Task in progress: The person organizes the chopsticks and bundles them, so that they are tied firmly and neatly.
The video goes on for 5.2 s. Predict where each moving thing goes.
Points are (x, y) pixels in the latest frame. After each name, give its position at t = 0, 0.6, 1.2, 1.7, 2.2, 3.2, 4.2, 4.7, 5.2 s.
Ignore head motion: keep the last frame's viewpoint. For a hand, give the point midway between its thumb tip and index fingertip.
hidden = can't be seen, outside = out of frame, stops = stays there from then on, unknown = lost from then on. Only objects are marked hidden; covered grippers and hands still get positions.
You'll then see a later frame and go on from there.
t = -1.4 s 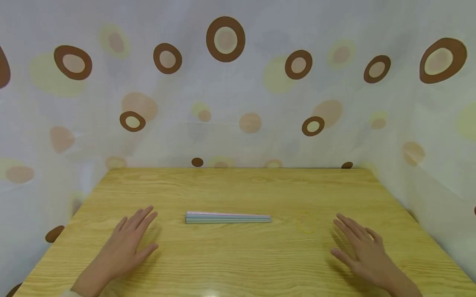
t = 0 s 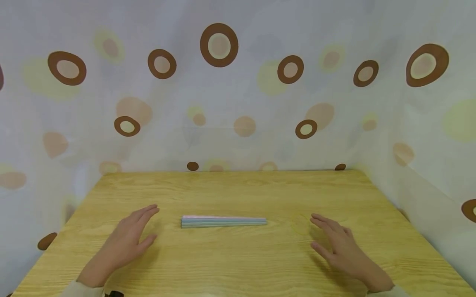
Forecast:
left hand: (167, 218) (184, 218) (199, 218) (201, 214) (202, 216) (206, 214) (207, 216) stops
right hand: (312, 228) (303, 229) (298, 225) (293, 223) (287, 222) (274, 217) (266, 215) (263, 217) (263, 218)

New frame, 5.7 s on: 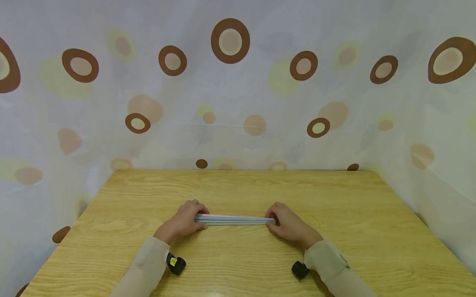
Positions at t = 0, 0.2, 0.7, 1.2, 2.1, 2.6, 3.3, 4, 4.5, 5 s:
bunch of pastel chopsticks: (234, 219) (234, 219) (235, 220) (235, 220) (235, 221) (236, 220) (238, 221) (237, 214) (242, 212) (242, 209)
right hand: (271, 218) (271, 219) (270, 220) (271, 220) (270, 220) (270, 221) (270, 221) (266, 215) (269, 205) (273, 197)

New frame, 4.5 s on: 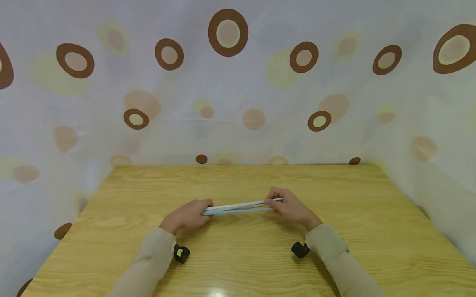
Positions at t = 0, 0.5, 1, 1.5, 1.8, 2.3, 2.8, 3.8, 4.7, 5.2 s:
left hand: (220, 213) (222, 214) (222, 215) (225, 216) (224, 215) (230, 216) (230, 215) (230, 211) (226, 212) (226, 209)
right hand: (269, 200) (272, 193) (277, 184) (273, 185) (270, 184) (278, 184) (277, 184) (275, 188) (313, 208) (317, 215)

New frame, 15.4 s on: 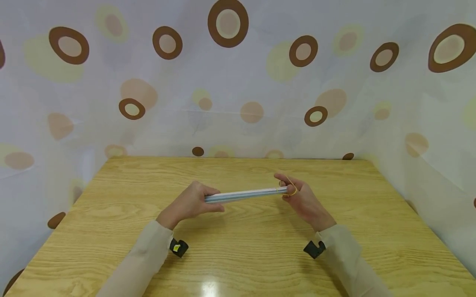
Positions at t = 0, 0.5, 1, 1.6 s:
bunch of pastel chopsticks: (248, 195) (250, 198) (245, 186) (242, 182)
yellow rubber band: (289, 187) (282, 197) (274, 184) (266, 183)
right hand: (283, 177) (274, 192) (275, 195) (271, 197)

